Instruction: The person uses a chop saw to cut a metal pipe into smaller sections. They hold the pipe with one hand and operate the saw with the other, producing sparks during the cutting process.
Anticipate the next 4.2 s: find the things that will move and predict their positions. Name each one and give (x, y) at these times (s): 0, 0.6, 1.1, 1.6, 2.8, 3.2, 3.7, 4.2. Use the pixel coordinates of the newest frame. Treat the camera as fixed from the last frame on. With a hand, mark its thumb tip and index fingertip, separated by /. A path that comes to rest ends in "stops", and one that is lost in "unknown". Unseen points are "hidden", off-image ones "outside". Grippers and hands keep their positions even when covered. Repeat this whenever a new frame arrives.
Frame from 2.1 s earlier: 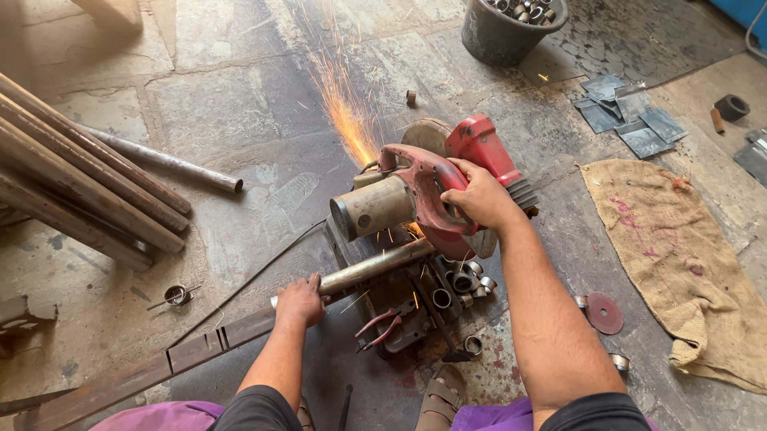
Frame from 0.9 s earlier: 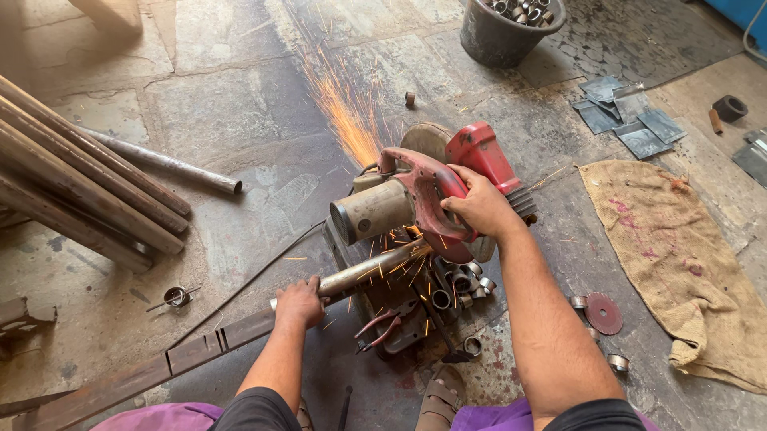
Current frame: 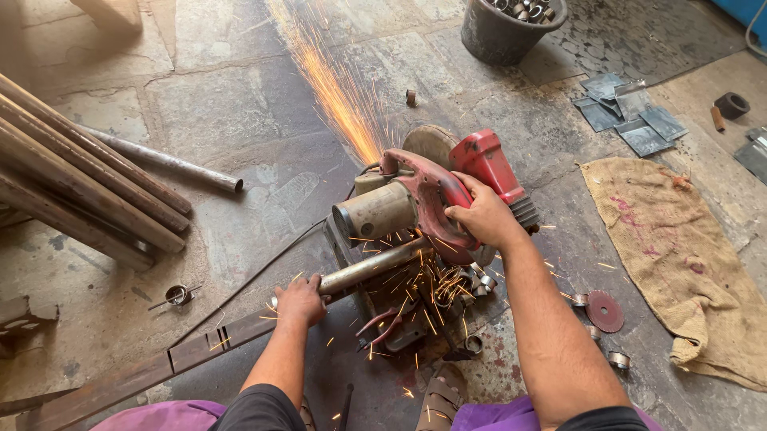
right hand: (448, 213)/(446, 177) (449, 219)/(449, 182) (448, 225)/(449, 187) (449, 231)/(451, 192) (452, 240)/(454, 201) stops

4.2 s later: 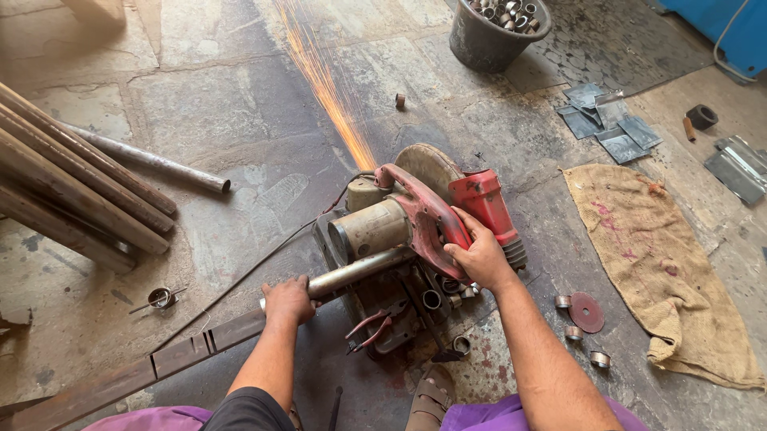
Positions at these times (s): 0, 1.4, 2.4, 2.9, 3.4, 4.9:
red chop saw: (425, 217) (422, 214) (411, 177) (408, 177) (408, 179) (410, 191)
left hand: (320, 305)/(304, 286) (318, 300)/(302, 279) (318, 314)/(312, 281) (311, 291)/(307, 272) (313, 302)/(309, 281) (315, 294)/(309, 278)
right hand: (447, 248)/(450, 209) (443, 244)/(444, 204) (415, 172)/(407, 142) (414, 169)/(406, 144) (413, 172)/(404, 144) (421, 197)/(420, 160)

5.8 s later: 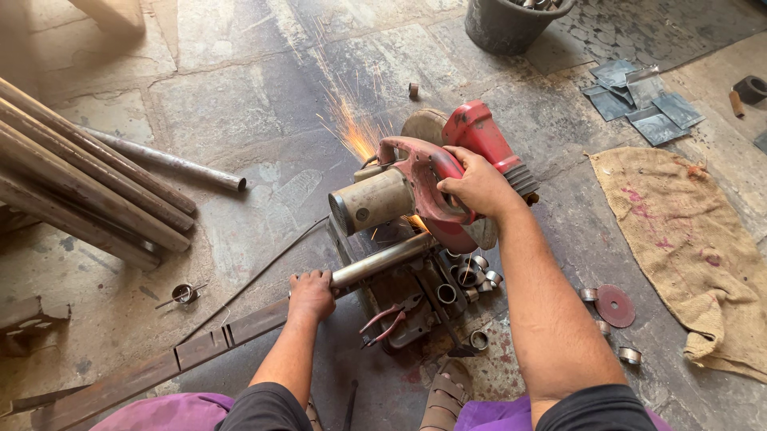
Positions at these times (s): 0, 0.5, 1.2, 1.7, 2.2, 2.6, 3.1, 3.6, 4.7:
red chop saw: (429, 182) (429, 183) (430, 184) (432, 186) (433, 187) (434, 191) (435, 194) (435, 198) (434, 202)
right hand: (440, 188)/(438, 152) (440, 188)/(440, 151) (441, 189)/(440, 153) (443, 193)/(441, 158) (444, 198)/(445, 161) (444, 204)/(446, 165) (446, 214)/(448, 171) (450, 220)/(451, 177) (448, 230)/(455, 187)

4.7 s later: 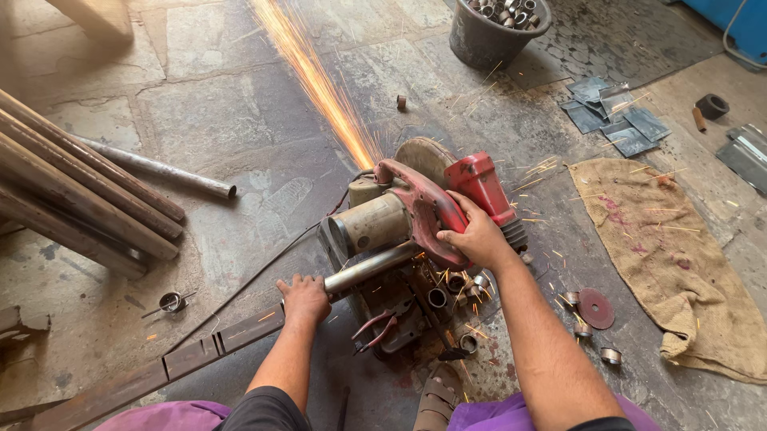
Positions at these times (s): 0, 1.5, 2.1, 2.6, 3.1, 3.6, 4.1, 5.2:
red chop saw: (424, 210) (426, 213) (428, 213) (430, 215) (430, 216) (426, 213) (417, 179) (416, 177)
short shiny steel pipe: (355, 274) (353, 272) (353, 272) (354, 272) (353, 272) (351, 276) (355, 276) (365, 286)
right hand: (438, 237)/(444, 195) (447, 244)/(448, 202) (449, 245)/(450, 204) (449, 247)/(450, 205) (450, 250)/(451, 209) (448, 242)/(440, 198) (419, 175)/(413, 147) (418, 171)/(410, 144)

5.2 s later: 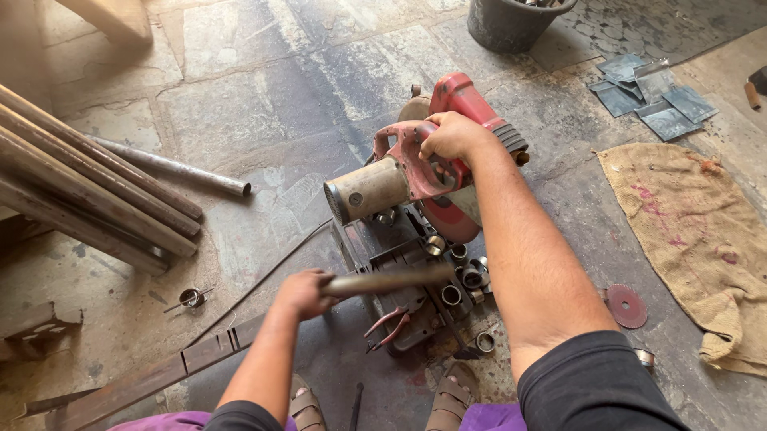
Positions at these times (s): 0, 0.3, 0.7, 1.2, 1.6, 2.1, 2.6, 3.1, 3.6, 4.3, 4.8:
short shiny steel pipe: (378, 281) (387, 288) (368, 264) (369, 276) (402, 278) (401, 299) (465, 327) (420, 277) (454, 308) (328, 246) (349, 259)
left hand: (336, 302)/(333, 276) (344, 305)/(343, 280) (327, 292)/(320, 267) (323, 298)/(321, 274) (360, 297)/(360, 282) (356, 305)/(357, 286) (421, 341)/(424, 322) (381, 298)/(378, 287) (410, 321)/(414, 298) (290, 278)/(281, 270) (311, 283)/(307, 268)

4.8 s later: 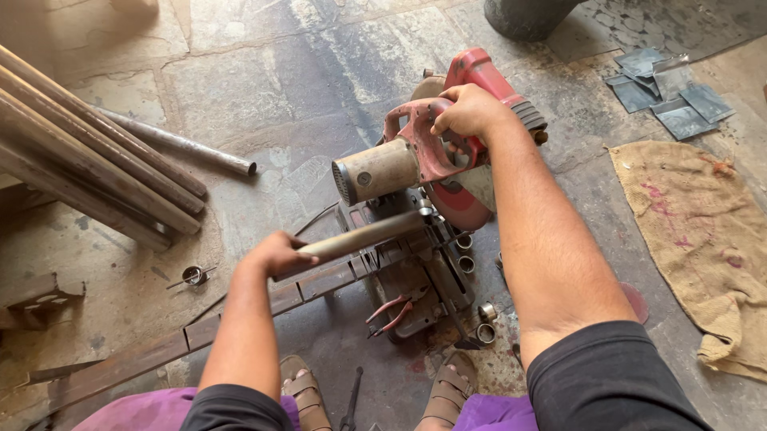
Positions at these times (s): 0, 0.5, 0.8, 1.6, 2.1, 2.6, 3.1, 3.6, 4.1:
short shiny steel pipe: (355, 241) (374, 235) (370, 235) (387, 231) (414, 229) (380, 236) (380, 257) (382, 253) (385, 251)
left hand: (316, 262)/(312, 247) (343, 260)/(336, 250) (338, 258)/(332, 248) (356, 252)/(348, 241) (395, 243)/(394, 238) (340, 259)/(339, 243) (341, 283)/(335, 267) (335, 280)/(332, 259) (341, 274)/(336, 262)

